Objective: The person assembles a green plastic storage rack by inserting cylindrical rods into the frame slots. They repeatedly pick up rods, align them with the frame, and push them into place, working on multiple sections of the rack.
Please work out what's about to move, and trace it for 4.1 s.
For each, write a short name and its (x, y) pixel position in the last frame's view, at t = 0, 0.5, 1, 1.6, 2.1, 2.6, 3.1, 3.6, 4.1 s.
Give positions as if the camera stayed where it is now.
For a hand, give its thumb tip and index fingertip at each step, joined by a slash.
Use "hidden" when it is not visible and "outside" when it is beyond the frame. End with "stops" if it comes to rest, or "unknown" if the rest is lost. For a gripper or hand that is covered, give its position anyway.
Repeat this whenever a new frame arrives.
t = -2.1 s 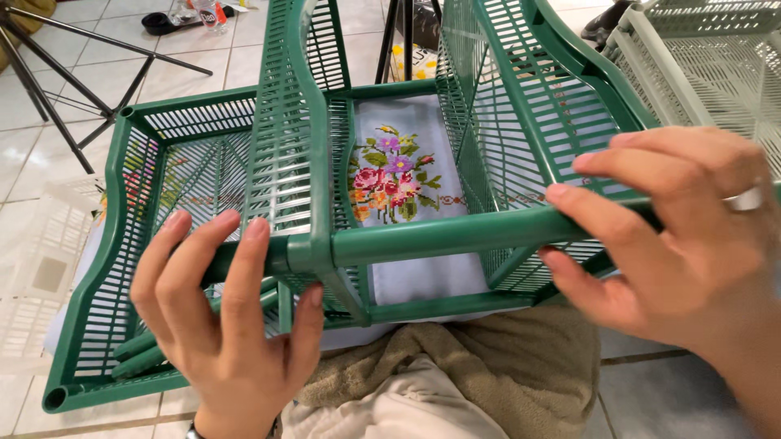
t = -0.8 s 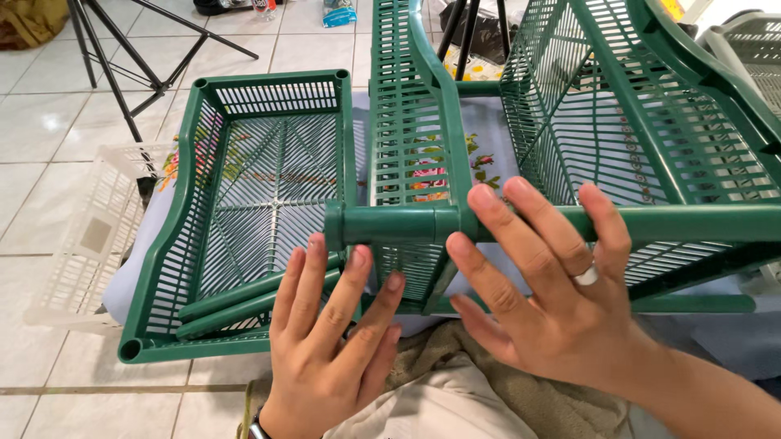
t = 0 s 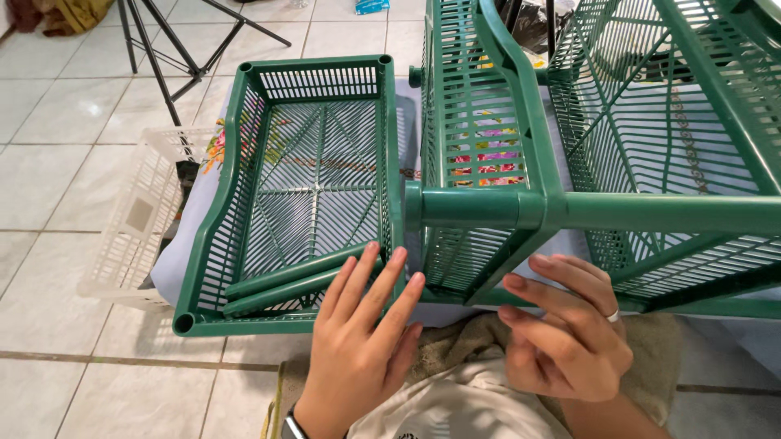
green plastic rack frame with two baskets: (598, 152) (598, 152) (598, 152) (599, 158) (599, 169) (592, 156) (596, 155) (593, 150) (597, 136)
left hand: (415, 324)/(418, 274) (397, 314)/(399, 270) (458, 298)/(453, 224) (470, 305)/(461, 240) (460, 335)/(458, 310) (434, 271)/(453, 258) (445, 268)/(453, 247) (458, 262)/(467, 243) (437, 255)/(463, 257)
right hand: (520, 313)/(514, 307) (688, 325)/(684, 303) unknown

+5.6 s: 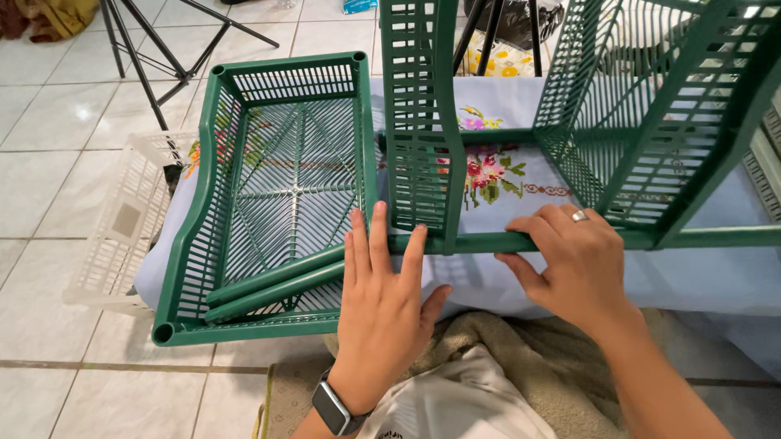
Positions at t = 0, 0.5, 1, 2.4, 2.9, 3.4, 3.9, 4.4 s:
green plastic rack frame with two baskets: (537, 122) (530, 103) (531, 93) (521, 85) (540, 77) (562, 66) (614, 87) (609, 139)
left hand: (445, 288)/(421, 223) (441, 294)/(419, 226) (441, 295)/(421, 229) (523, 283)/(505, 213) (515, 296)/(500, 223) (518, 306)/(512, 226) (498, 292)/(476, 209) (498, 319)/(493, 274)
right hand: (500, 252)/(517, 231) (496, 227)/(496, 203) (499, 203)/(495, 181) (613, 55)/(638, 29) unknown

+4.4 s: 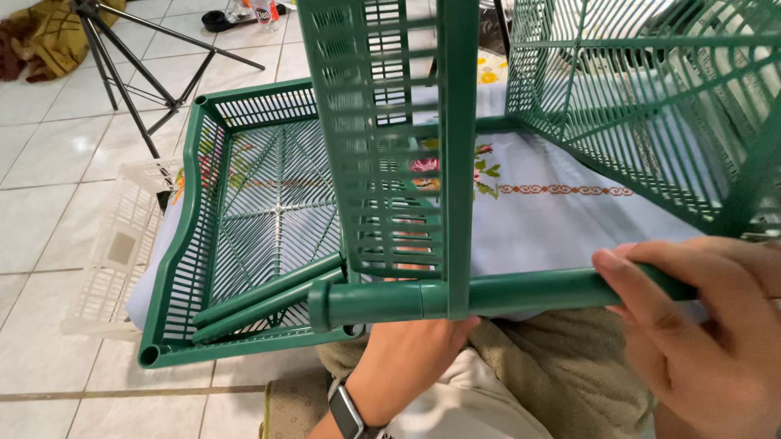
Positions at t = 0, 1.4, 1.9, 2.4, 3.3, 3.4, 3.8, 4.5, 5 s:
green plastic rack frame with two baskets: (537, 146) (529, 150) (524, 149) stops
left hand: (470, 321)/(462, 278) (479, 368)/(478, 307) (473, 362)/(468, 304) (474, 371)/(470, 312) (336, 308)/(334, 292) (326, 301)/(323, 281) (312, 297)/(307, 273) (313, 292)/(312, 264) (311, 290)/(304, 270)
right hand: (618, 292)/(606, 259) (522, 290)/(520, 270) (510, 294)/(510, 273) (499, 301)/(502, 268) (404, 331)/(394, 318) (392, 340)/(378, 321) (365, 349)/(349, 326) (367, 350)/(352, 327) (369, 347)/(356, 326)

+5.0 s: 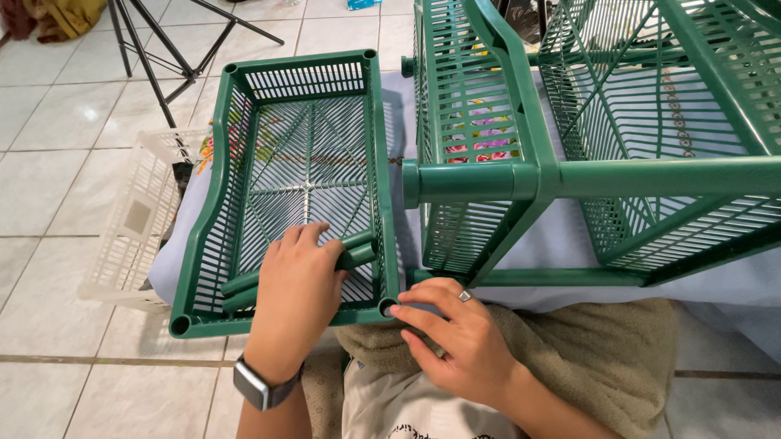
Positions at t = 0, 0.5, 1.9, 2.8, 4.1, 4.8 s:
green plastic rod: (298, 262) (339, 299) (489, 303) (508, 304) (545, 316) (541, 315)
left hand: (345, 272)/(339, 251) (388, 310)/(406, 266) (404, 339)/(394, 306) (421, 338)/(405, 302) (463, 366)/(444, 325) (464, 367)/(440, 321)
right hand: (406, 333)/(396, 310) (436, 343)/(451, 272) (602, 290)/(577, 270) (612, 306)/(605, 280) (620, 314)/(592, 286) (619, 311)/(591, 284)

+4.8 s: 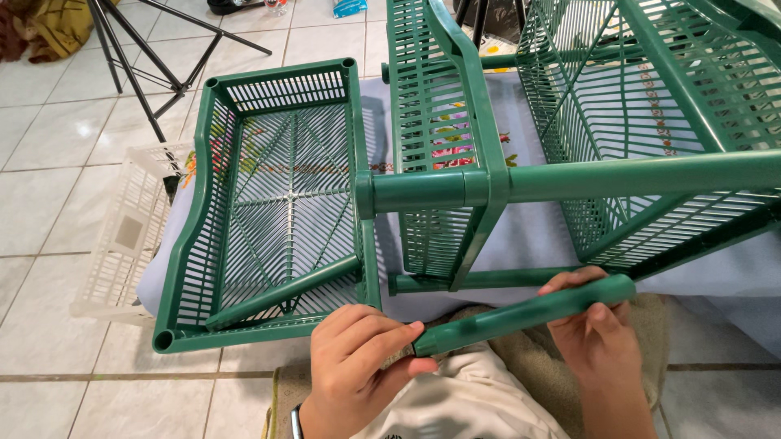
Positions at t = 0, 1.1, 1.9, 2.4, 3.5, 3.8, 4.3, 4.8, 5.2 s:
green plastic rack frame with two baskets: (549, 140) (549, 140) (549, 140) (549, 140) (541, 136) (542, 127) (545, 124) (555, 100) (565, 127)
green plastic rod: (519, 316) (629, 313) (631, 315) (632, 318) (736, 303) (732, 299) (734, 281) (750, 275) (768, 275)
left hand: (441, 372)/(416, 326) (506, 328)/(501, 305) (554, 323)/(564, 297) (571, 328)/(577, 292) (535, 283)/(537, 258) (526, 286)/(533, 258) (540, 290)/(543, 257) (558, 283)/(555, 252) (563, 293)/(559, 265)
right hand: (600, 309)/(572, 283) (667, 314)/(720, 285) (654, 331)/(673, 299) (630, 340)/(640, 300) (728, 317)/(741, 282) (722, 317)/(733, 277) (749, 299)/(751, 257) (756, 291)/(765, 253) (763, 286)/(773, 253)

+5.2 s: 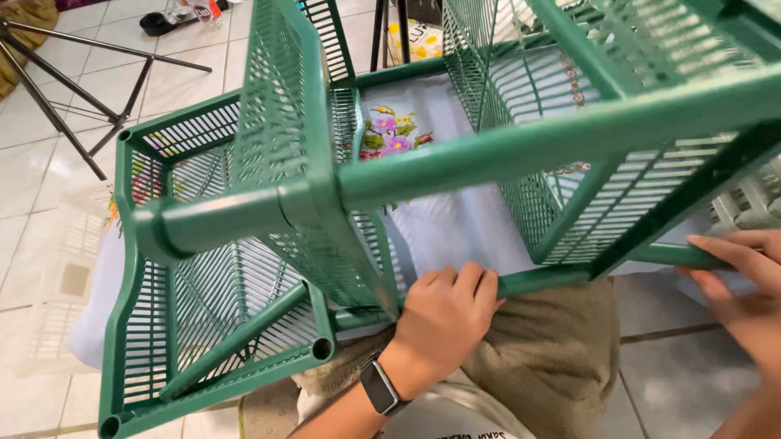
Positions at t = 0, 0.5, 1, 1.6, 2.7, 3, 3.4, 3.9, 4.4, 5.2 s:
green plastic rack frame with two baskets: (458, 146) (464, 148) (466, 155) (441, 131) (378, 126) (375, 123) (371, 126) (369, 124) (372, 127) (378, 128)
green plastic rod: (696, 257) (689, 257) (679, 262) (693, 257) (660, 265) (644, 266) (637, 280) (661, 273) stops
left hand: (495, 306)/(486, 279) (495, 292)/(491, 271) (494, 297)/(494, 270) (493, 291)/(489, 264) (437, 302)/(432, 261) (415, 284)/(411, 245) (412, 288)/(406, 247) (413, 281)/(400, 237) (417, 277)/(403, 235) (424, 285)/(409, 245)
right hand: (693, 269)/(696, 236) (689, 269)/(693, 238) (672, 274)/(679, 240) (687, 270)/(695, 245) (645, 276)/(648, 237) (632, 275)/(630, 231) (630, 296)/(628, 250) (656, 287)/(648, 239) (667, 288)/(666, 238) (655, 297)/(646, 258)

